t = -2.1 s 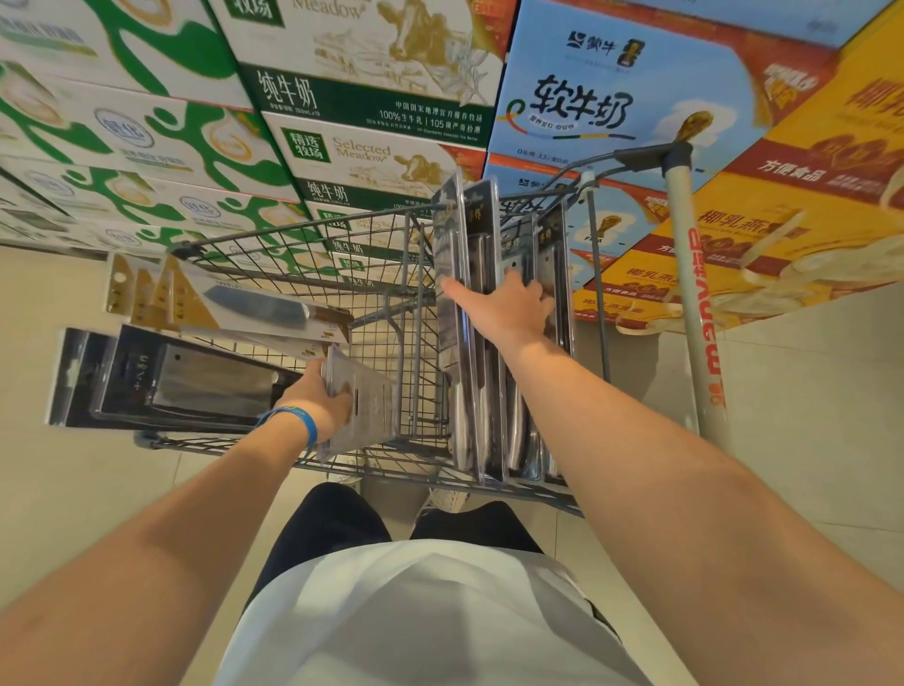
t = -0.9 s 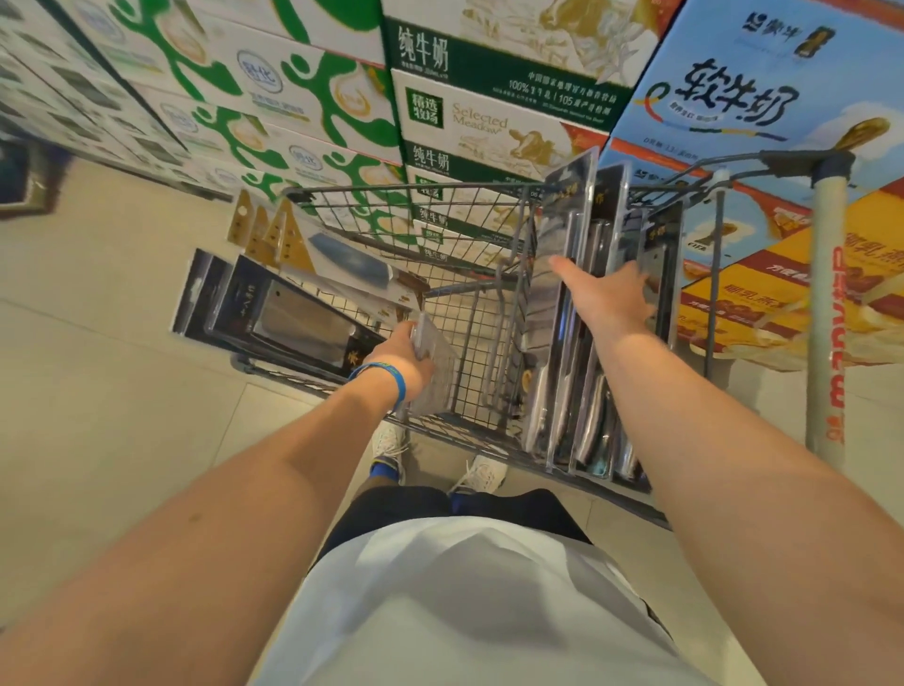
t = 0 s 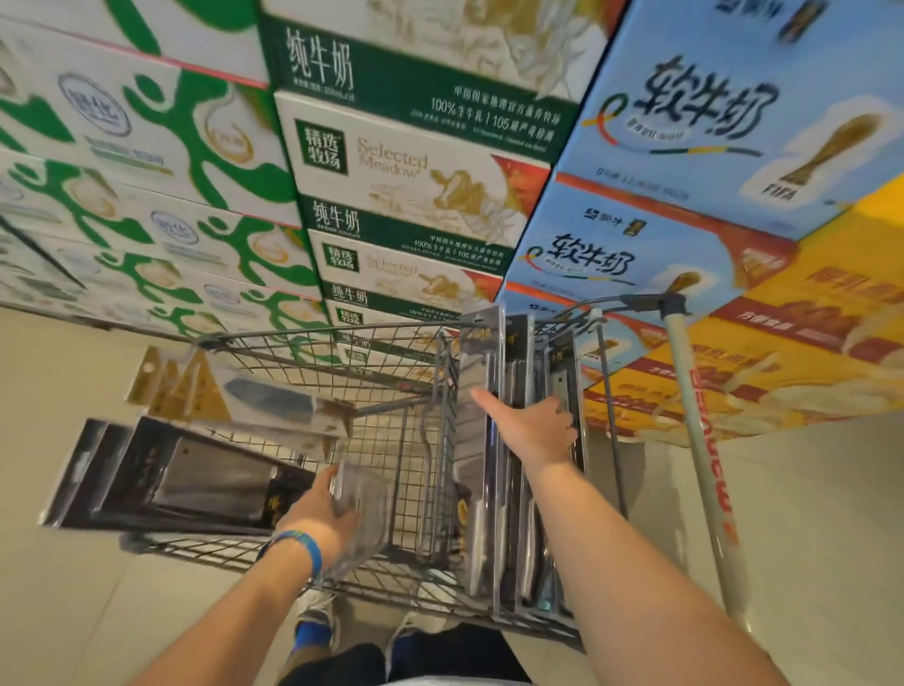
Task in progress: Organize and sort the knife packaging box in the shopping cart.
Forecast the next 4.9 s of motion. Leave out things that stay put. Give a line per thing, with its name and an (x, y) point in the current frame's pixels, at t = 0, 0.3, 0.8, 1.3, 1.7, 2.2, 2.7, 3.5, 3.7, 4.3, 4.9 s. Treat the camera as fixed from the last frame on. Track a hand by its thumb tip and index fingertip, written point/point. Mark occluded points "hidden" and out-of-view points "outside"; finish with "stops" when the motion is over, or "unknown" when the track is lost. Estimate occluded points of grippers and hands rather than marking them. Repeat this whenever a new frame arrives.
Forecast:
small stack of clear cleaver packs: (360, 512) (359, 513) (362, 503) (362, 502) (337, 511) (303, 514) (296, 515) (298, 509) (317, 501) (325, 474) (319, 534)
bunch of black cleaver packs: (494, 453) (497, 455) (514, 453) (502, 438) (586, 339) (362, 244) (325, 430) (342, 490) (355, 491) (345, 488) (348, 526)
left hand: (348, 510)/(343, 469) (349, 505)/(342, 469) (351, 490)/(340, 464) (353, 486)/(344, 456) (321, 491)/(308, 470) (288, 501)/(278, 473) (287, 505)/(283, 468) (317, 498)/(317, 459) (359, 478)/(334, 445) (351, 464)/(330, 464) (364, 510)/(346, 459)
right hand: (475, 386)/(557, 402) (485, 386)/(544, 410) (506, 395)/(533, 383) (506, 398)/(530, 423) (571, 346)/(573, 369) (364, 238)/(392, 255) (311, 494)/(326, 483) (331, 547)/(350, 521) (340, 547)/(351, 525) (344, 510)/(356, 486) (333, 433)/(329, 468)

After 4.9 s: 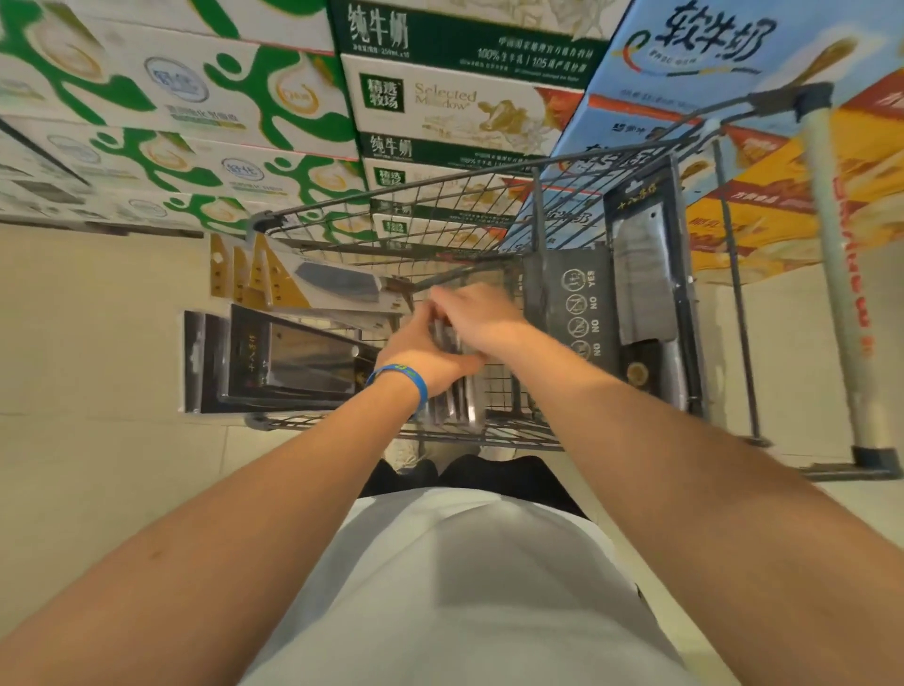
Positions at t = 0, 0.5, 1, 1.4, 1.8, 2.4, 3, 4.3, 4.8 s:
small stack of clear cleaver packs: (441, 385) (457, 381) (433, 400) (439, 395) (452, 393) (460, 394) (456, 394) (507, 396) (508, 382)
bunch of black cleaver packs: (466, 375) (499, 375) (506, 386) (507, 381) (507, 386) (499, 390) (513, 390) (615, 399) (639, 405)
black cleaver pack: (653, 290) (653, 290) (659, 290) (701, 279) (895, 13) (661, 260) (607, 341) (663, 403) (666, 408)
left hand: (484, 357)/(449, 314) (491, 366)/(474, 321) (480, 363)/(475, 333) (485, 368)/(473, 329) (491, 369)/(472, 331) (487, 368)/(472, 334) (498, 371)/(478, 335) (619, 411)/(577, 356) (587, 392)/(566, 345)
right hand: (434, 289)/(433, 325) (654, 214)/(630, 223) (668, 299)/(699, 265) (698, 274)/(720, 264) (828, 71)/(875, 48) (630, 314)/(632, 325) (586, 375)/(586, 401) (623, 321)/(630, 338) (615, 348)/(640, 362)

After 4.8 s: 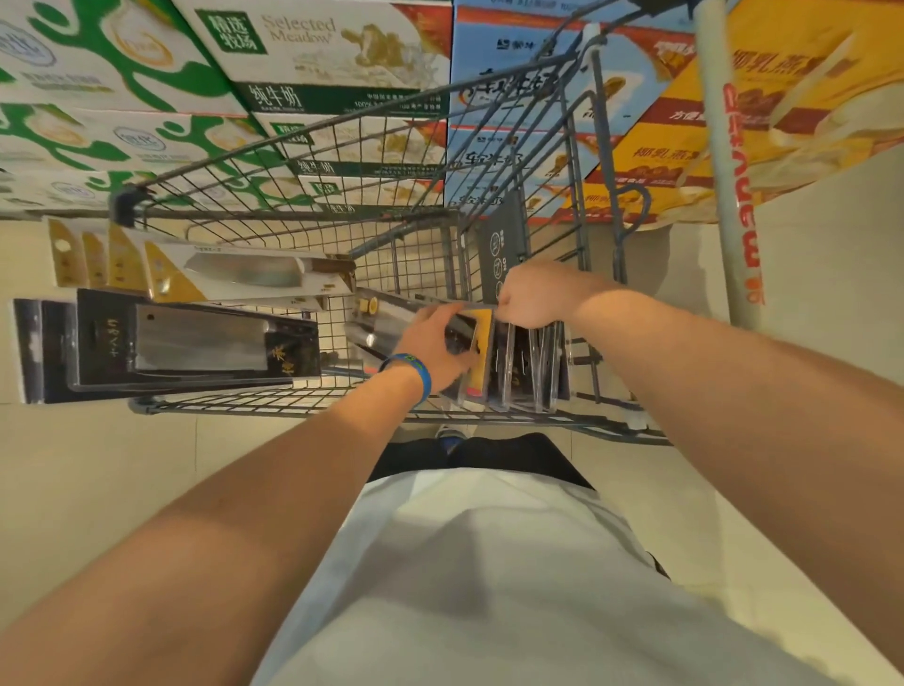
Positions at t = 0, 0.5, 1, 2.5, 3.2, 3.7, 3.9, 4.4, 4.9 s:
small stack of clear cleaver packs: (424, 347) (418, 345) (416, 347) (406, 350) (417, 362) (425, 357) stops
bunch of black cleaver packs: (516, 365) (507, 381) (503, 375) (502, 370) (502, 370) hidden hidden hidden hidden
black cleaver pack: (554, 365) (544, 388) (543, 383) (544, 376) (544, 376) hidden hidden hidden hidden
white and yellow knife pack: (246, 273) (246, 273) (246, 273) (246, 273) (246, 273) (246, 273) (246, 273) (224, 259) (244, 260)
left hand: (476, 353)/(459, 303) (476, 391)/(454, 320) (473, 381)/(433, 323) (419, 313)/(408, 296) (436, 337)/(426, 327) (282, 302)/(285, 313) (190, 293)/(191, 297) (199, 282)/(202, 287) (221, 273)/(218, 278)
right hand: (500, 303)/(525, 317) (482, 330)/(493, 328) (489, 301)/(485, 299) (454, 310)/(435, 292) (468, 296)/(483, 301) (312, 291)/(326, 274) (246, 295)/(236, 234) (216, 291)/(216, 245) (236, 285)/(225, 257)

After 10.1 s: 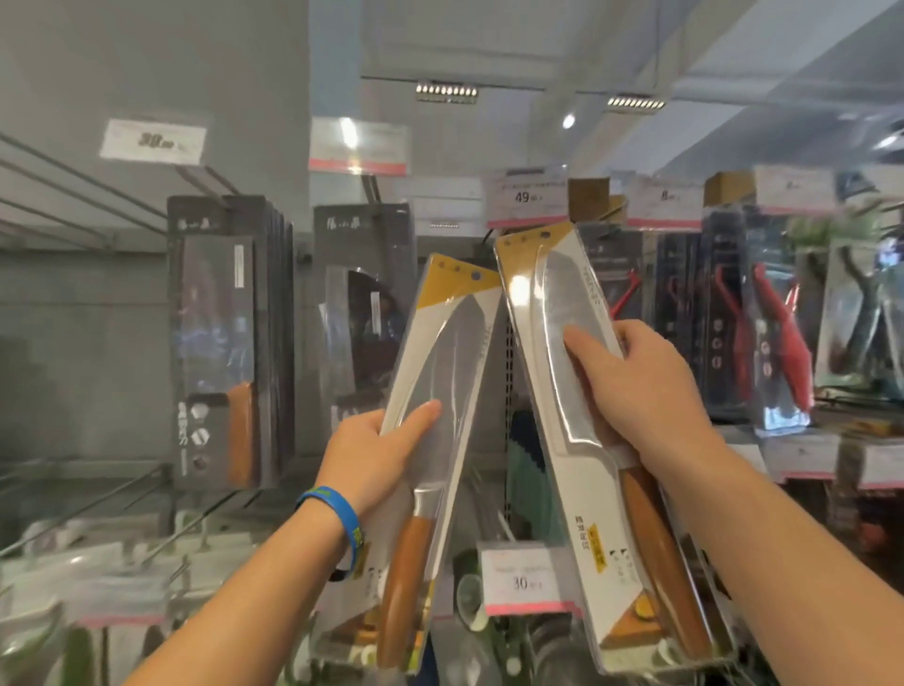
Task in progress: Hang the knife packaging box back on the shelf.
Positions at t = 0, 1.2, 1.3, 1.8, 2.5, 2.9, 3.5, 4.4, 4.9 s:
white and yellow knife pack: (593, 431) (653, 335) (646, 334) (650, 328) (646, 360) (624, 364) (636, 375) (647, 351) (633, 362)
white and yellow knife pack: (421, 460) (468, 377) (467, 372) (445, 351) (481, 377) (489, 389) (510, 386) (488, 384) (477, 376)
hinged price tag marked 49: (525, 198) (518, 141) (518, 141) (523, 142) (528, 143) (530, 142) (523, 186) (529, 146) (529, 142)
left hand: (432, 400)/(405, 454) (473, 306)/(444, 357) (470, 298)/(442, 350) (451, 288)/(417, 340) (487, 305)/(452, 360) (497, 312)/(461, 372) (508, 314)/(475, 375) (495, 311)/(459, 372) (484, 304)/(448, 363)
right hand: (574, 324)/(585, 336) (629, 221)/(640, 261) (620, 219)/(634, 258) (627, 213)/(632, 249) (626, 247)/(635, 277) (604, 255)/(609, 282) (622, 265)/(628, 296) (644, 232)/(638, 270) (625, 244)/(624, 279)

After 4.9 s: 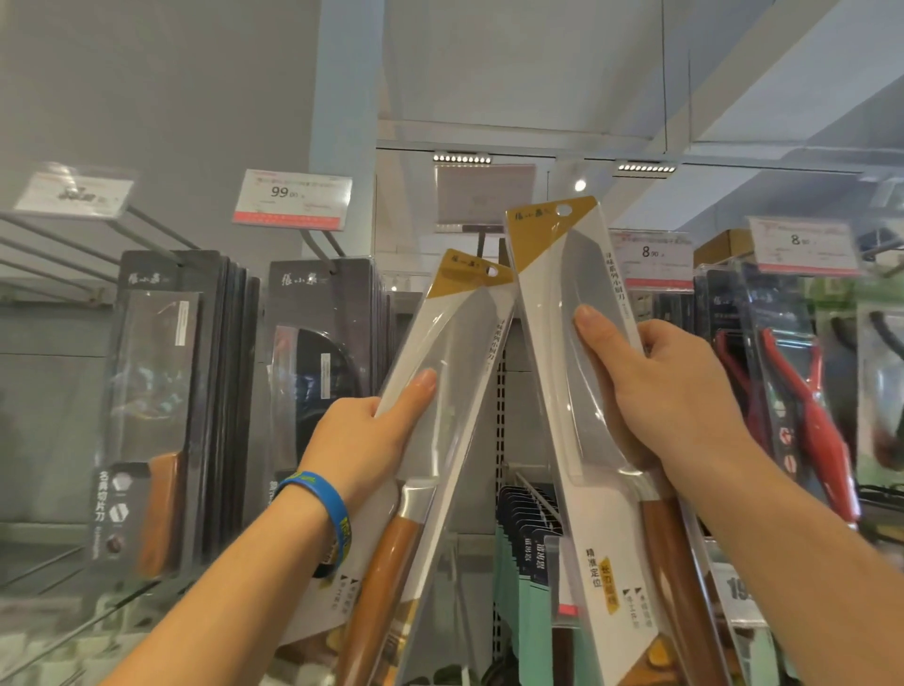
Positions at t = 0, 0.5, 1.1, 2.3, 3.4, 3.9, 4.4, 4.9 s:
white and yellow knife pack: (607, 453) (614, 449) (607, 441) (607, 452) (579, 450) (564, 468) (547, 494) (506, 467)
white and yellow knife pack: (420, 460) (407, 490) (423, 457) (422, 459) (413, 465) (448, 447) (440, 424) (440, 424)
hinged price tag marked 49: (484, 195) (485, 196) (484, 196) (484, 197) (482, 195) (489, 223) (488, 212) (488, 202)
left hand: (428, 373)/(391, 441) (415, 405)/(382, 471) (433, 373)/(402, 438) (432, 375)/(400, 438) (426, 373)/(398, 434) (451, 388)/(430, 436) (454, 213)/(452, 209) (459, 207)/(448, 209)
right hand: (590, 307)/(596, 348) (596, 310)/(602, 353) (588, 304)/(594, 346) (588, 310)/(590, 349) (567, 313)/(572, 352) (553, 331)/(554, 369) (536, 365)/(540, 399) (500, 343)/(512, 378)

